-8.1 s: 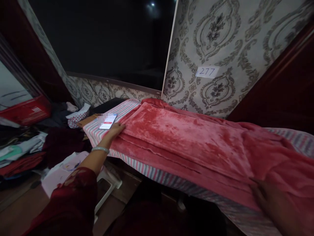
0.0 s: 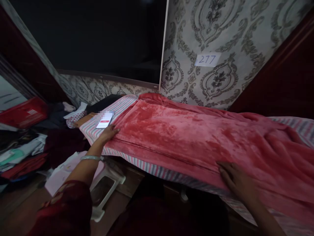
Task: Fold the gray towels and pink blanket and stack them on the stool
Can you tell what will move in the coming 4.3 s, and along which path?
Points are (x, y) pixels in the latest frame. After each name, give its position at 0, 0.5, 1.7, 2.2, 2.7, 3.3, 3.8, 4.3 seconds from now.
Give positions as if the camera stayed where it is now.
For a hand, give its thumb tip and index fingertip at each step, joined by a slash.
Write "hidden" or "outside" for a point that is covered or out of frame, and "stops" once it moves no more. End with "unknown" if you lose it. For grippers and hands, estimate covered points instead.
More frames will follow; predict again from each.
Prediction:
small pink fleece blanket: (172, 134) (165, 135) (165, 135) (161, 134) (171, 136) (177, 137) stops
left hand: (120, 129)/(117, 126) (121, 129)/(117, 125) (136, 144)/(142, 133) (138, 141)/(143, 135) (140, 142)/(136, 129) (138, 141)/(135, 127) (136, 139)/(134, 130) (137, 137)/(134, 129)
right hand: (220, 169)/(215, 163) (173, 141)/(168, 133) (142, 103)/(145, 107) (142, 103)/(142, 104) (140, 104)/(143, 105) (152, 104)/(154, 108) (162, 107)/(162, 107) (174, 125)/(175, 118)

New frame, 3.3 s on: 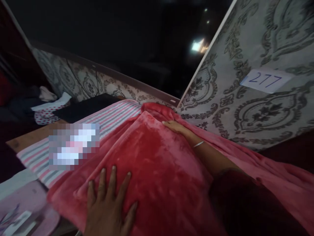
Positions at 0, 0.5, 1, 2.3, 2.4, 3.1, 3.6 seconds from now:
left hand: (132, 201)/(132, 173) (128, 196)/(128, 173) (130, 190)/(127, 169) (191, 149)/(185, 136) (192, 149)/(185, 137) (219, 156)/(209, 143) (214, 155)/(206, 142)
right hand: (161, 122)/(163, 128) (175, 130)/(173, 128) (197, 172)/(196, 157) (267, 179)/(265, 172) stops

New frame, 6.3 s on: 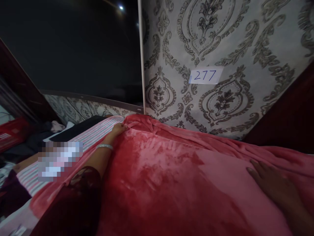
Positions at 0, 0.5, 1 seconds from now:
small pink fleece blanket: (182, 187) (178, 186) (177, 195)
left hand: (127, 127)/(125, 130) (123, 127)/(123, 129) (133, 128)/(134, 124)

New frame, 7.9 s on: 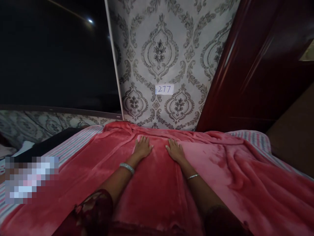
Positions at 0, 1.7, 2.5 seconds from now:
small pink fleece blanket: (155, 177) (158, 182) (105, 179)
left hand: (153, 145)/(149, 137) (126, 213)/(125, 199) (44, 203)/(47, 192)
right hand: (166, 145)/(168, 138) (163, 145)/(162, 142) (130, 142)/(132, 142)

